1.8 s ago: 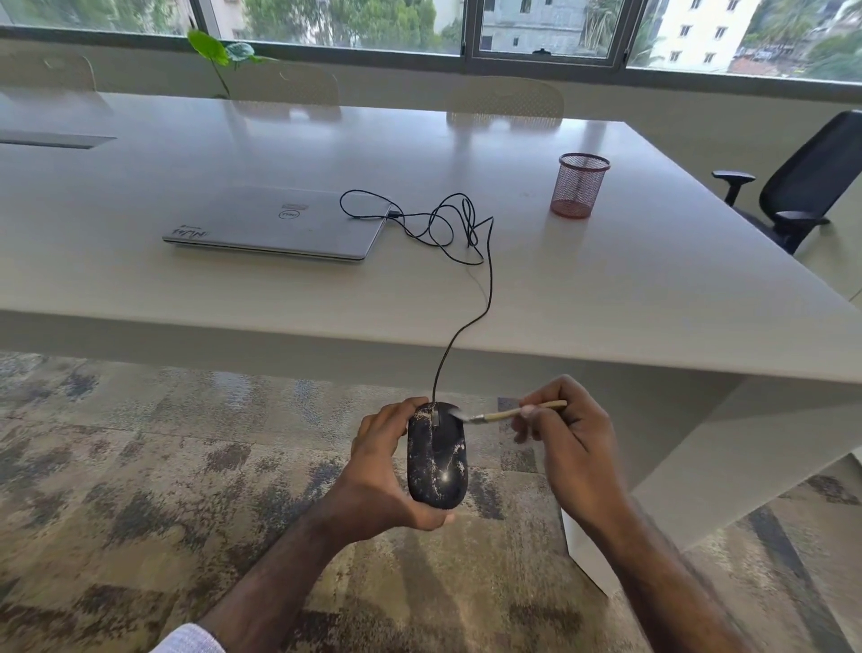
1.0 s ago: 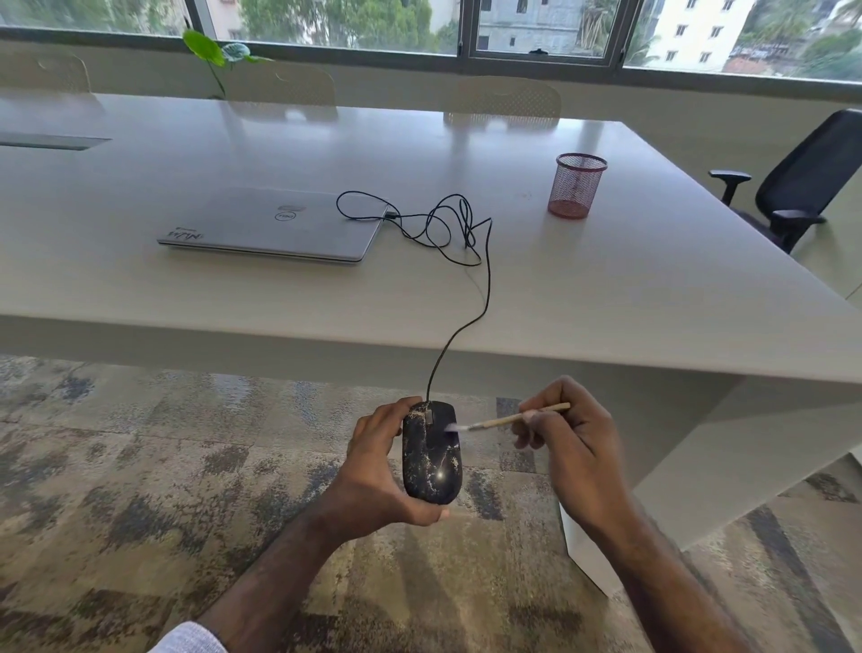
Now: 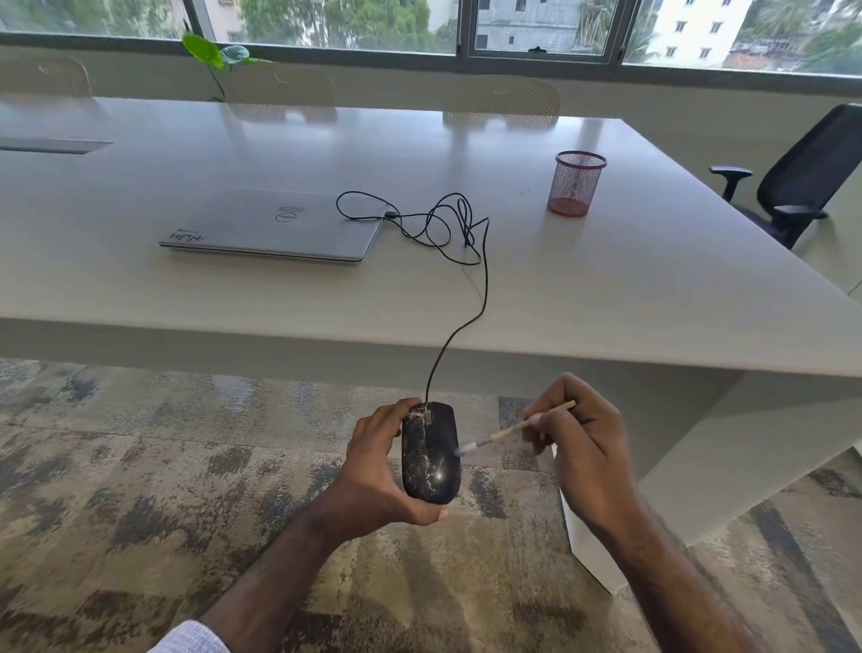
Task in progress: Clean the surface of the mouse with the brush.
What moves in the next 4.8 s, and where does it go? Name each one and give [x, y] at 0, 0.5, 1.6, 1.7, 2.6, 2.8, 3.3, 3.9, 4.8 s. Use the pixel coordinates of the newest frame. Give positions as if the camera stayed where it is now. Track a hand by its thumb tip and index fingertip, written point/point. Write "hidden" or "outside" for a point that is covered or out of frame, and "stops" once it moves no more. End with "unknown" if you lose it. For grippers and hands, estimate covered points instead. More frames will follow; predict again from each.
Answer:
small wooden-handled brush: [513, 429] [508, 422] [497, 433] [505, 456] [492, 427] [477, 443] [465, 454] [454, 450] [468, 456]
right hand: [538, 412]/[529, 424] [532, 415]/[523, 423] [519, 423]/[511, 432] [527, 431]/[516, 442] [514, 406]/[507, 413] [497, 422]/[489, 428] [483, 434]/[476, 440] [471, 433]/[466, 439] [483, 432]/[479, 441]

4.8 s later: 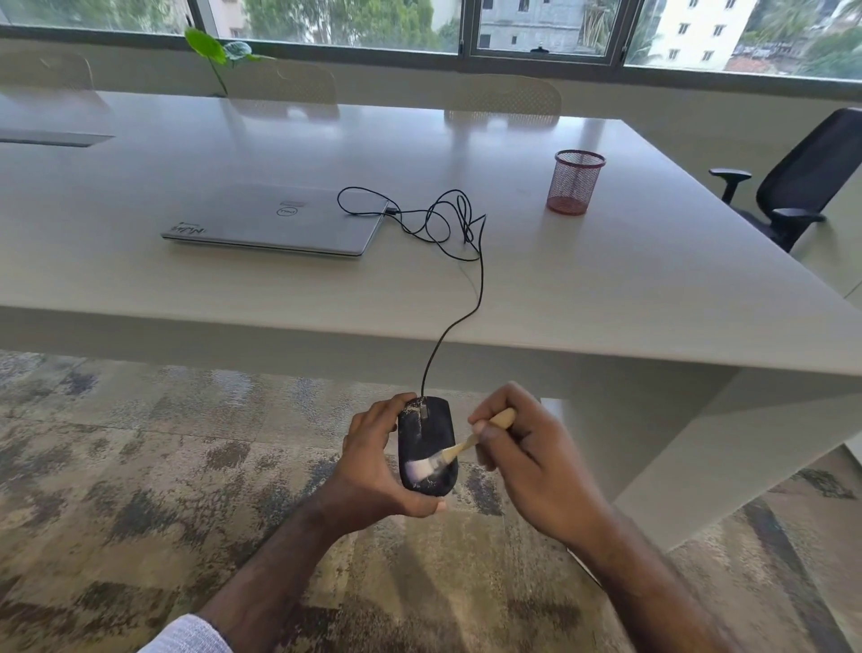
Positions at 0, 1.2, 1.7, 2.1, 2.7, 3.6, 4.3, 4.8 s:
black wired computer mouse: [427, 446] [424, 463] [428, 464] [431, 456] [432, 434] [435, 431] [428, 420] [424, 421]
small wooden-handled brush: [463, 444] [442, 468] [449, 459] [466, 431] [480, 415] hidden hidden hidden
left hand: [441, 510]/[417, 395] [433, 524]/[423, 409] [439, 529]/[424, 411] [440, 521]/[425, 403] [443, 497]/[427, 385] [439, 493]/[436, 376] [449, 497]/[416, 412] [436, 462]/[411, 413]
right hand: [478, 422]/[474, 430] [442, 444]/[438, 447] [454, 431]/[448, 433] [478, 407]/[471, 410] [498, 397]/[493, 401] [454, 395]/[440, 412] [449, 407]/[440, 414] [448, 413]/[441, 418]

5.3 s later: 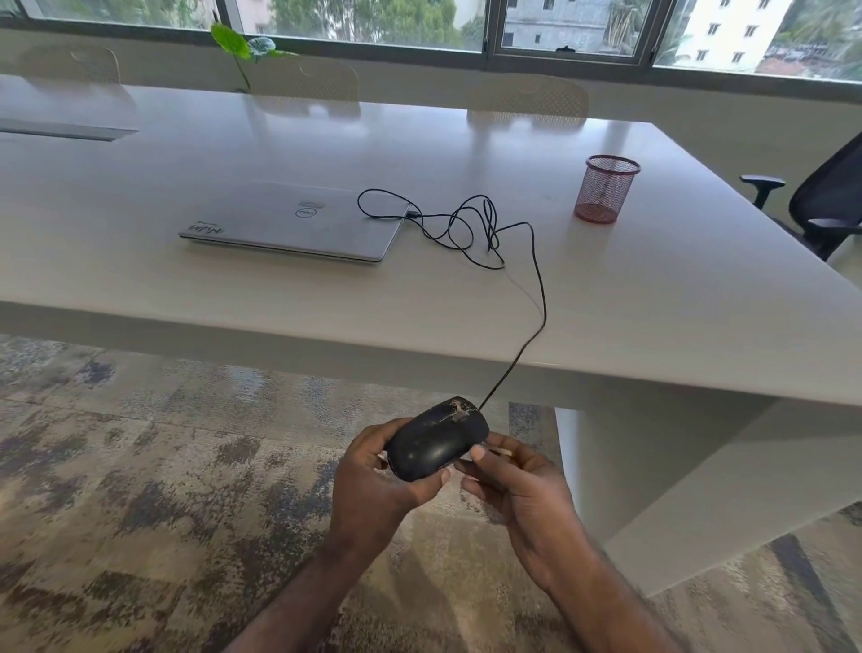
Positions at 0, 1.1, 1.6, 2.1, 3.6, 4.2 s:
black wired computer mouse: [436, 439] [432, 428] [432, 441] [430, 444] [435, 486] [433, 486]
small wooden-handled brush: hidden [422, 469] [458, 452] [463, 476] [445, 452] [477, 433]
left hand: [450, 481]/[424, 421] [449, 469]/[431, 422] [451, 482]/[423, 430] [440, 485]/[420, 433] [443, 529]/[418, 460] [443, 532]/[417, 456]
right hand: [470, 452]/[474, 443] [429, 473]/[417, 479] [483, 450]/[459, 460] [494, 465]/[468, 474] [471, 430]/[451, 438] [499, 408]/[482, 416]

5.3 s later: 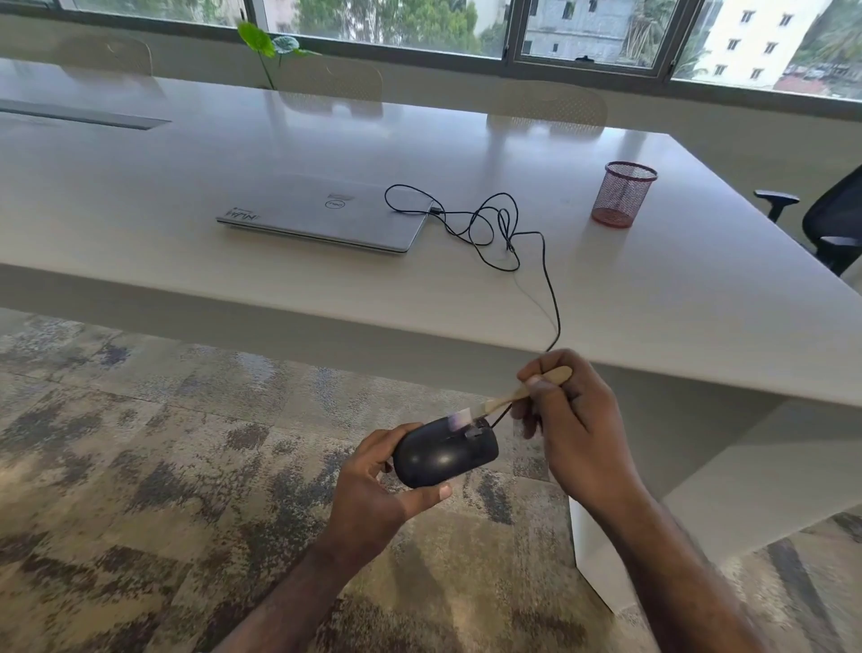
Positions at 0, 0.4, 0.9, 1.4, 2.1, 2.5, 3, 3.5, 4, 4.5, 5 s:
small wooden-handled brush: [509, 397] [501, 398] [480, 399] [512, 396] [532, 400] [536, 399] [520, 414] [535, 404] [516, 406] [504, 401] [493, 409]
right hand: [533, 379]/[519, 382] [519, 382]/[505, 384] [492, 382]/[483, 384] [546, 392]/[531, 389] [565, 390]/[552, 390] [566, 390]/[554, 391] [550, 398]/[539, 404] [557, 390]/[545, 396] [526, 375]/[532, 393] [502, 377]/[515, 394] [484, 387]/[502, 399]

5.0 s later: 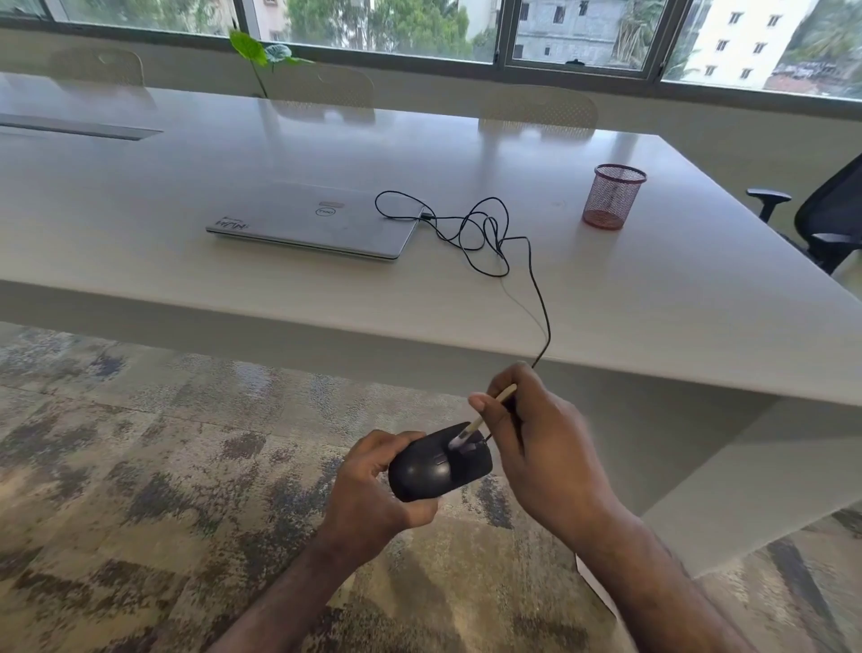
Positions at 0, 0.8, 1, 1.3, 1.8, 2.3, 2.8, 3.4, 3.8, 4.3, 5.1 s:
small wooden-handled brush: [482, 417] [500, 422] [505, 413] [506, 421] [518, 416] [517, 410] [509, 411] [500, 423] [504, 422] [500, 424] [516, 411]
right hand: [472, 395]/[491, 407] [496, 393]/[514, 407] [503, 389]/[518, 407] [507, 395]/[523, 411] [516, 393]/[530, 410] [516, 389]/[528, 406] [513, 386]/[522, 406] [509, 397]/[511, 416] [509, 397]/[514, 416] [507, 395]/[512, 417] [518, 387]/[526, 406]

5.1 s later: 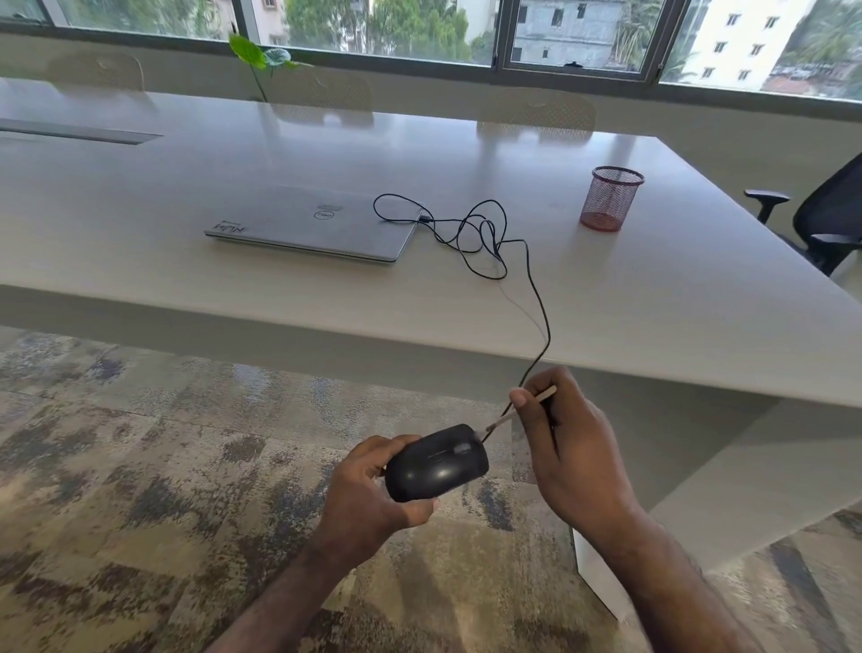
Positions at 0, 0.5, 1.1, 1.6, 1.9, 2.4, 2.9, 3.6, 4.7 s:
black wired computer mouse: [436, 463] [440, 468] [443, 472] [443, 471] [440, 470] [437, 472] [418, 469] [439, 459] [442, 459]
small wooden-handled brush: [513, 413] [505, 408] [485, 417] [478, 433] [503, 409] [461, 422] [427, 469] [501, 437] [503, 417]
right hand: [514, 390]/[523, 408] [515, 377]/[517, 400] [499, 383]/[496, 403] [492, 400]/[489, 418] [507, 384]/[508, 401] [467, 402]/[465, 418] [425, 446]/[428, 463] [497, 410]/[499, 428] [494, 384]/[513, 400]

